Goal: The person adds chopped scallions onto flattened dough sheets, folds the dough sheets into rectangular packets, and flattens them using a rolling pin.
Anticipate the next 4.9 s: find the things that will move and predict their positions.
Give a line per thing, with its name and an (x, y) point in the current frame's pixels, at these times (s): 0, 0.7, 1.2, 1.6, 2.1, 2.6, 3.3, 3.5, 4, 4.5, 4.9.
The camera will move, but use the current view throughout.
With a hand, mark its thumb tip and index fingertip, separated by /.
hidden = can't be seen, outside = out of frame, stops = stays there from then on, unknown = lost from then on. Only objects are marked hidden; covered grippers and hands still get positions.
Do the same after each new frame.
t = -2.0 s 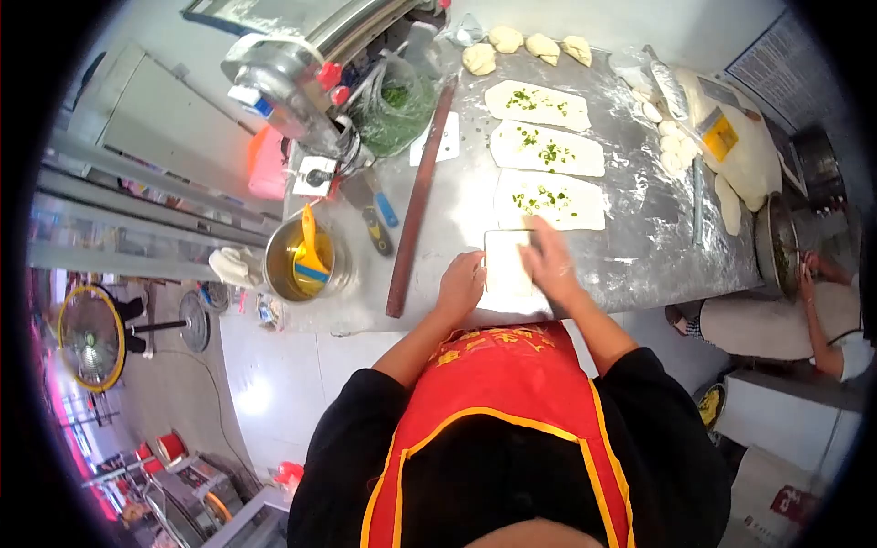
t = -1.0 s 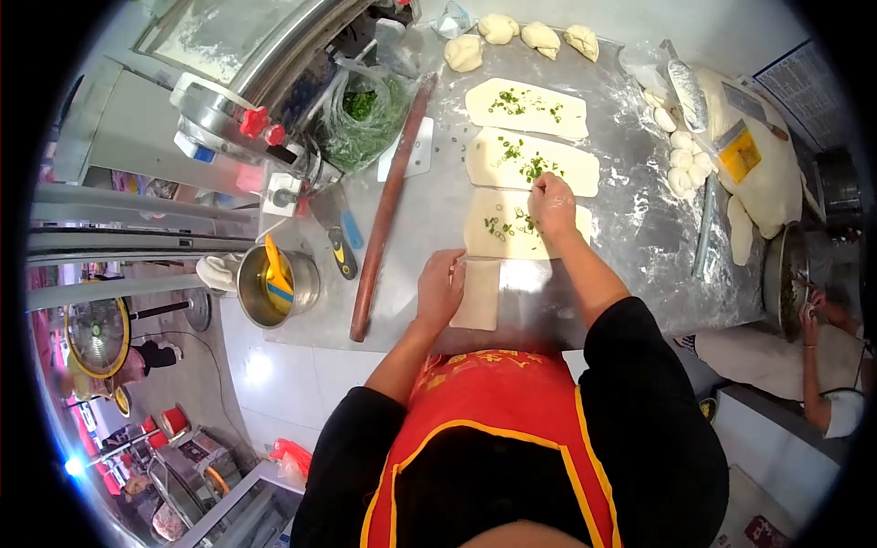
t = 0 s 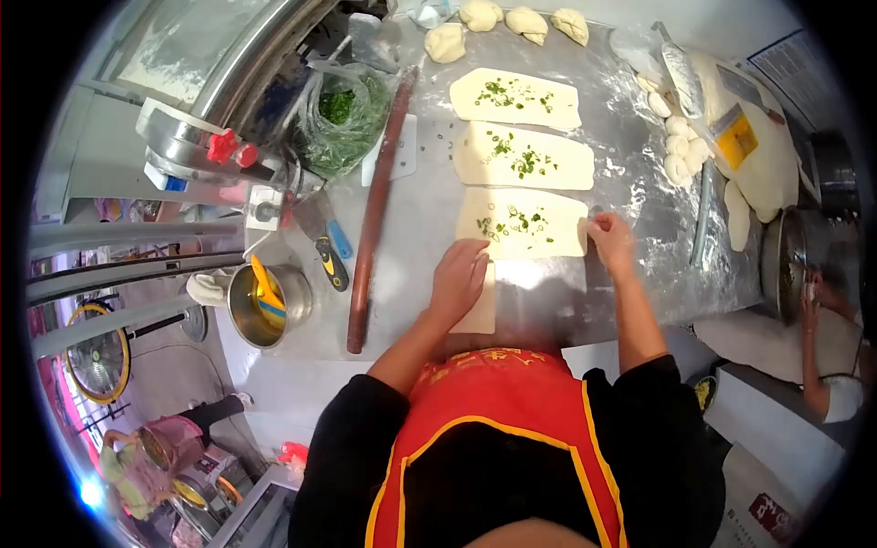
scallion-filled dough sheet: (522, 223) (503, 226) (499, 223) (499, 223) (484, 221) (470, 231) (481, 220) stops
scallion-filled dough sheet: (522, 158) (522, 158) (522, 158) (522, 158) (522, 158) (522, 158) (523, 158) (523, 159) (503, 156) stops
left hand: (484, 258)/(484, 244) (528, 282)/(528, 256) (531, 282)/(525, 234) (536, 270)/(527, 233) (502, 235)/(504, 224) (456, 236)/(449, 227) (492, 217)/(485, 205) (511, 221)/(506, 210) (520, 213)/(516, 198) (524, 200)/(513, 165) (538, 188)/(526, 160)
right hand: (589, 223)/(594, 219) (524, 219)/(533, 221) (510, 237)/(519, 196) (535, 220)/(551, 198) (502, 227)/(510, 224) (463, 238)/(458, 198) (585, 169)/(594, 167) (578, 163)/(585, 164) (522, 147)/(525, 148) (516, 168)/(518, 135) (542, 157)/(553, 156)

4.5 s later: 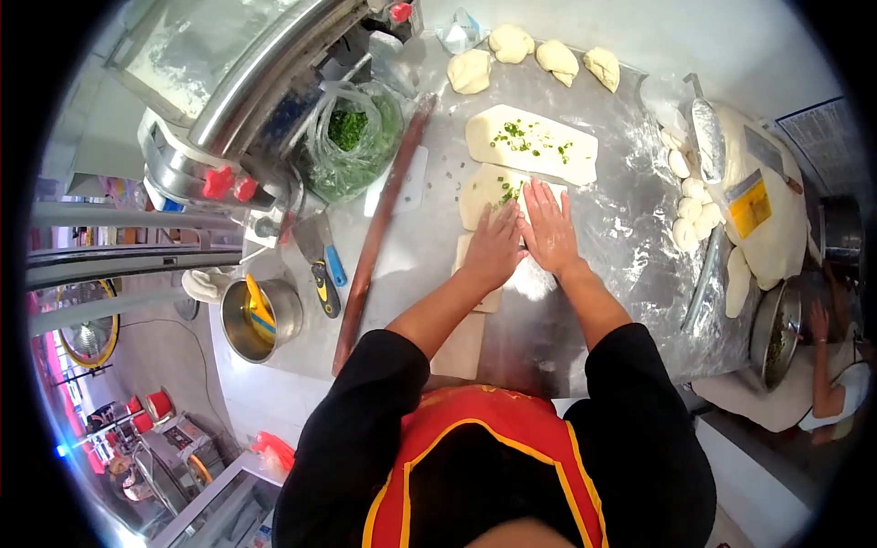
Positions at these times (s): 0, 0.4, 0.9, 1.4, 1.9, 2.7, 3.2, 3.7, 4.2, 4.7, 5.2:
scallion-filled dough sheet: (510, 203) (513, 204) (496, 197) (482, 201) stops
scallion-filled dough sheet: (532, 144) (532, 144) (532, 144) (532, 144) (532, 145) (510, 138) (509, 138) (512, 137) (495, 138) (503, 138) (496, 136)
left hand: (524, 254)/(519, 217) (540, 246)/(533, 215) (483, 200)/(480, 195) (472, 207)/(461, 203) (490, 200)/(481, 183) (532, 186)/(526, 155) (541, 185)/(527, 147) (528, 140)/(526, 137) (478, 137)/(469, 132) (489, 122)/(480, 116) (472, 132)/(459, 120)
right hand: (522, 222)/(530, 187) (550, 211)/(562, 210) (508, 200)/(505, 192) (473, 213)/(477, 174) (589, 159)/(593, 163) (540, 119)/(544, 109) (535, 142)/(544, 113) (539, 129)/(545, 129) (491, 126)/(488, 100) (526, 119)/(529, 98) (482, 135)/(478, 109)

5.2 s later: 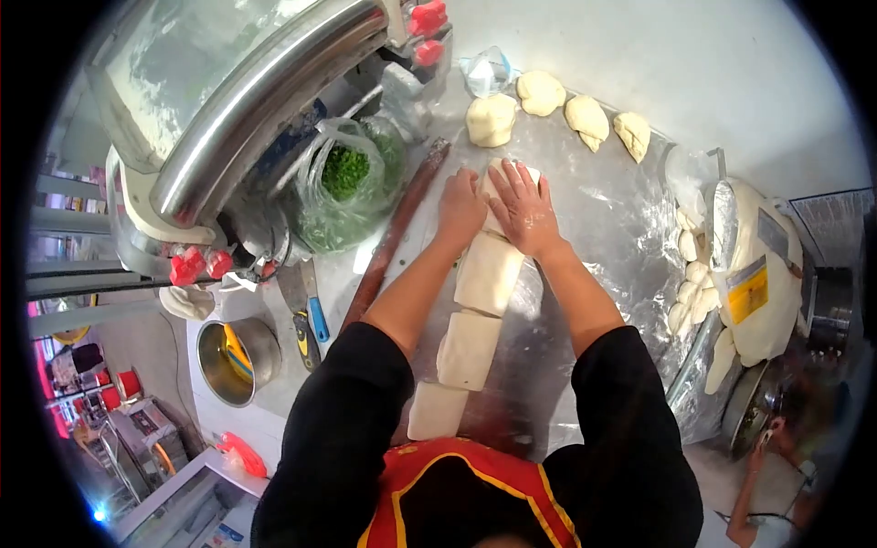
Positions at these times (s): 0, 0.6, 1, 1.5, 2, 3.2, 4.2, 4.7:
scallion-filled dough sheet: (507, 199) (504, 198) (502, 199) (495, 195) (494, 194) (498, 196) (535, 202) (560, 224)
metal flour scoop: (724, 223) (724, 223) (724, 223) (719, 220) (677, 229) (722, 214) stops
left hand: (483, 195)/(471, 177) (495, 201)/(482, 199) (493, 194)/(479, 195) (492, 189)/(476, 199) (496, 190)/(483, 196) (498, 191)/(487, 200) (533, 205)/(523, 203) (550, 203)/(537, 194)
right hand: (495, 203)/(495, 171) (511, 177)/(521, 171) (716, 265)/(726, 265) (718, 245)/(717, 250) (688, 254)/(683, 262) (565, 348)/(577, 319) (559, 196)/(569, 185) (588, 233)/(598, 211)

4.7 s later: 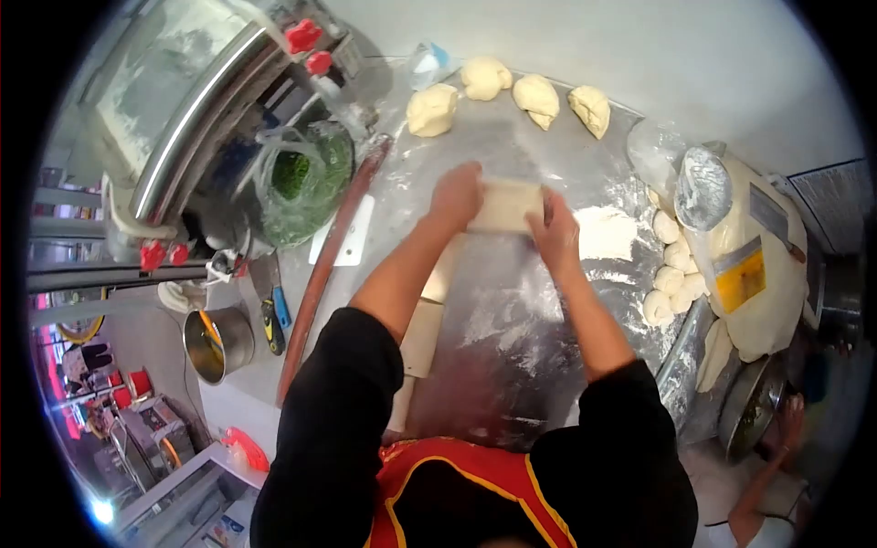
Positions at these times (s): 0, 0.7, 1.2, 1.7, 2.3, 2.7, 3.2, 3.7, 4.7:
scallion-filled dough sheet: (419, 337) (419, 337) (419, 337) (419, 337) (410, 335) (491, 335) (509, 326) (495, 294) (495, 294)
scallion-filled dough sheet: (438, 275) (429, 265) (538, 315) (518, 217) (519, 214) (519, 214) (519, 214) (519, 214) (566, 176)
scallion-filled dough sheet: (506, 207) (497, 161) stops
left hand: (489, 186)/(477, 178) (419, 268)/(408, 271) (445, 286)/(439, 245) (394, 274)/(378, 239) (400, 340)/(385, 341) (474, 335)/(467, 315) (374, 379)/(364, 362) (359, 412)/(348, 397) (378, 416)/(362, 399)
right hand: (531, 214)/(542, 190) (446, 259)/(459, 244) (542, 352)/(560, 319) (493, 251)/(501, 221) (419, 323)/(429, 304) (514, 349)/(526, 333) (492, 339)/(502, 310) (474, 210)/(493, 171) (516, 267)/(520, 233)

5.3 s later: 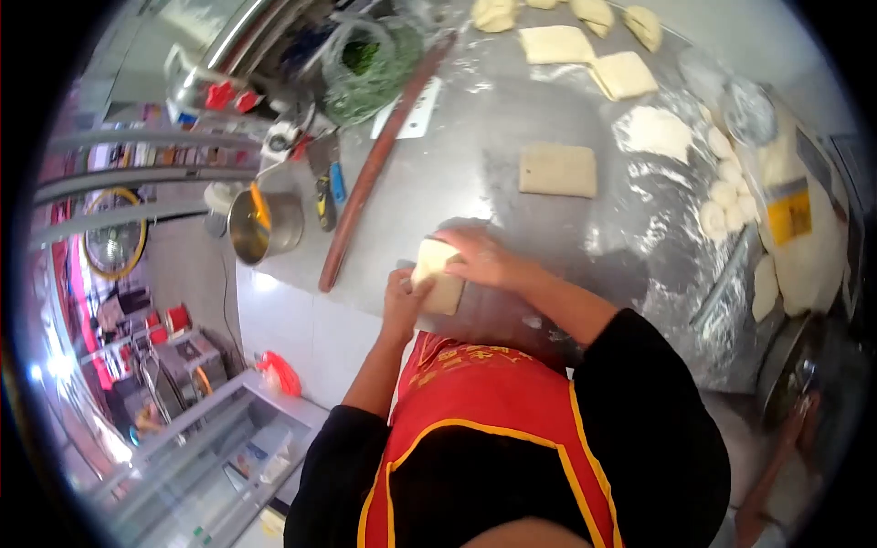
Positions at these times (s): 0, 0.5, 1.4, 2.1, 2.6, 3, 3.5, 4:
folded dough packet: (438, 277) (510, 299) (658, 277) (524, 270) (525, 270) (506, 271) (506, 273) (501, 278)
scallion-filled dough sheet: (556, 170) (556, 170) (556, 170) (556, 170) (555, 170) (559, 170) (543, 99) (548, 85)
left hand: (431, 280)/(421, 276) (504, 301)/(516, 288) (656, 280)/(660, 253) (525, 266)/(524, 233) (517, 273)/(512, 251) (498, 269)/(490, 250) (498, 269)/(492, 252) (498, 276)/(498, 269)
right hand: (450, 265)/(440, 234) (536, 288)/(530, 275) (673, 295)/(692, 284) (512, 286)/(531, 248) (565, 180)/(579, 146) (562, 177)/(559, 150) (528, 133)/(545, 93) (567, 216)/(577, 182)

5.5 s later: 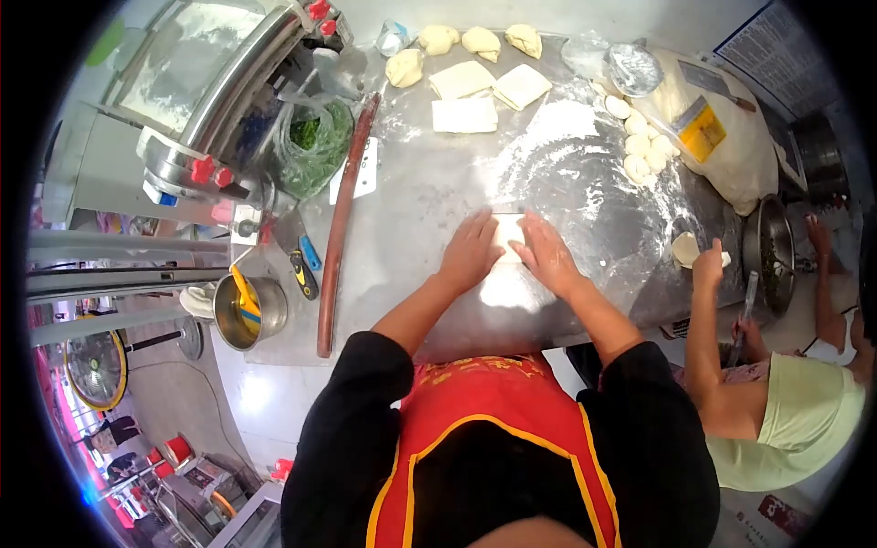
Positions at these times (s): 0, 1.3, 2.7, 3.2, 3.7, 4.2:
folded dough packet: (508, 240) (472, 288) (488, 259) stops
long wooden rolling pin: (340, 223) (346, 223) (482, 278) (478, 240) (478, 283) (477, 269)
left hand: (498, 246)/(496, 218) (336, 269)/(328, 260) (414, 275)/(397, 247) (415, 207)/(388, 179) (421, 282)/(397, 251) (425, 270)/(407, 240)
right hand: (517, 246)/(522, 219) (502, 306)/(507, 271) (568, 260)/(577, 233) (558, 195)/(566, 169) (562, 283)/(576, 254) (564, 266)/(574, 238)

